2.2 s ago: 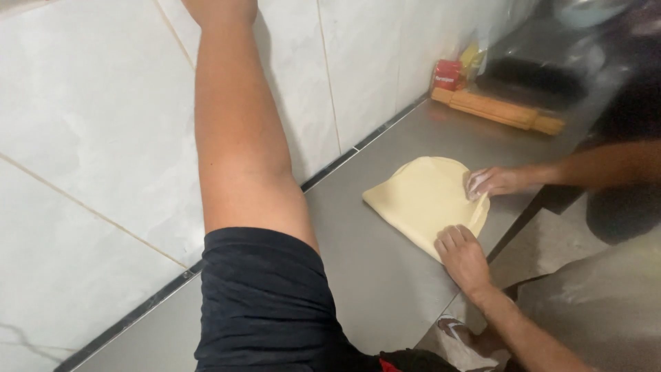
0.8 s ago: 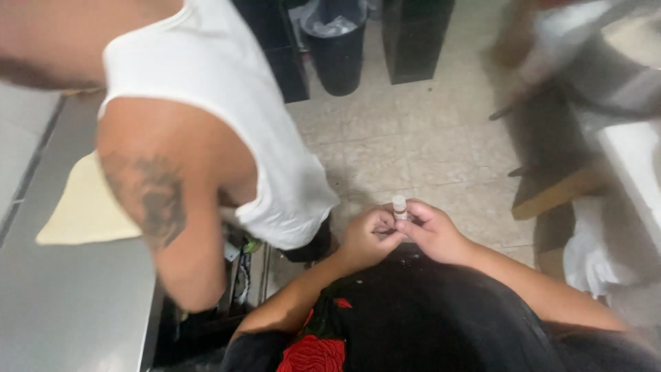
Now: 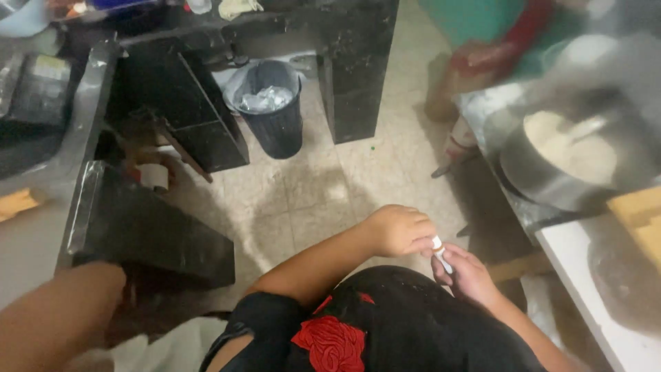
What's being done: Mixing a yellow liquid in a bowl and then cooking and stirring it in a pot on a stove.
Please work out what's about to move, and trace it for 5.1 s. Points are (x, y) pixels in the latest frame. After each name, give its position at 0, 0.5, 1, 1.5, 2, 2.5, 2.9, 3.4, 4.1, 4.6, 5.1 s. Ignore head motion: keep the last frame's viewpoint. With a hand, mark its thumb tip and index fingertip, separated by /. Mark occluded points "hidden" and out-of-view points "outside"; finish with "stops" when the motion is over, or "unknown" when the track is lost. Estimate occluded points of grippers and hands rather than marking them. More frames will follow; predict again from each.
small white food coloring bottle: (441, 254) (413, 149) (379, 61) (316, 23) outside outside outside outside outside outside outside
left hand: (432, 246)/(425, 237) (408, 138)/(401, 141) (370, 51)/(368, 50) (305, 16)/(303, 14) outside outside outside outside (267, 6)/(267, 5) (271, 8)/(271, 7) (280, 7)/(279, 6)
right hand: (443, 250)/(432, 260) (418, 152)/(415, 152) (384, 63)/(377, 65) (320, 25)/(316, 26) outside outside outside outside outside outside outside

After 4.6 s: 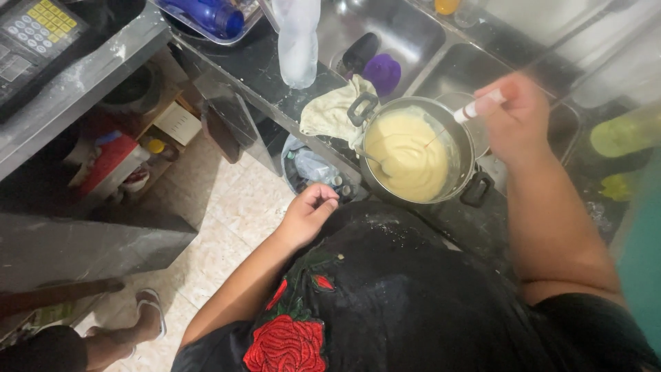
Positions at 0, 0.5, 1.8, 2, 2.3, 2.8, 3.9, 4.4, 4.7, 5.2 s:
small white food coloring bottle: (478, 106) (512, 111) (146, 51) (110, 15) stops
metal spoon: (373, 161) (373, 161) hidden hidden hidden (368, 148) (422, 152) (439, 155) (439, 156) (405, 170)
left hand: (333, 202)/(335, 199) (344, 214)/(345, 211) (156, 61)/(146, 54) (118, 26)/(113, 26) (127, 35)/(111, 27) (187, 69)/(172, 61) (359, 107)/(366, 84) stops
right hand: (486, 99)/(483, 95) (505, 124)/(525, 120) (384, 152)/(390, 131) (424, 173)/(435, 158) (376, 159)/(397, 136) (361, 149)/(371, 148) (425, 154)/(430, 157) (434, 153)/(447, 163) (437, 153)/(446, 161) (418, 163)/(426, 172)

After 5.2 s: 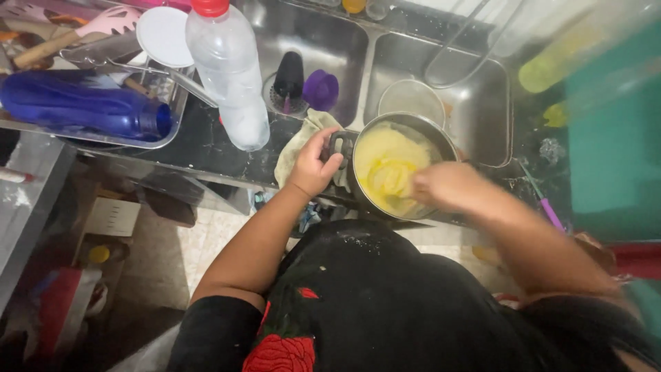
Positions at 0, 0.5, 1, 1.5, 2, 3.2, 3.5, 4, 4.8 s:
metal spoon: (407, 189) (418, 197) (425, 182) (425, 150) (412, 181) (385, 147) (419, 179) (417, 134) (391, 163)
right hand: (423, 183)/(430, 186) (426, 193)/(440, 191) (430, 181)/(443, 179) (425, 160)/(431, 157) (421, 173)/(426, 170) (396, 152)/(400, 148) (433, 163)/(438, 166) (427, 130)/(438, 134) (402, 172)/(407, 166)

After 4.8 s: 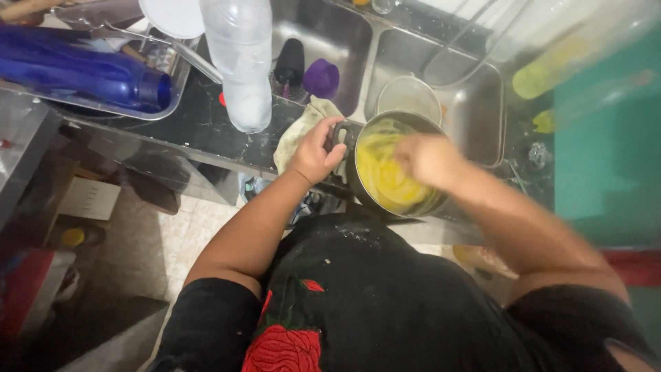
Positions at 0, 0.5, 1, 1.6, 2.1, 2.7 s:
metal spoon: (390, 157) (415, 196) (427, 168) (432, 159) (414, 188) (389, 175)
left hand: (348, 148)/(343, 119) (346, 148)/(343, 120) (344, 150)/(347, 130) stops
right hand: (401, 166)/(406, 161) (428, 184)/(435, 181) (430, 160)/(443, 164) (436, 164)/(449, 168) (423, 178)/(431, 178) (410, 169)/(410, 167)

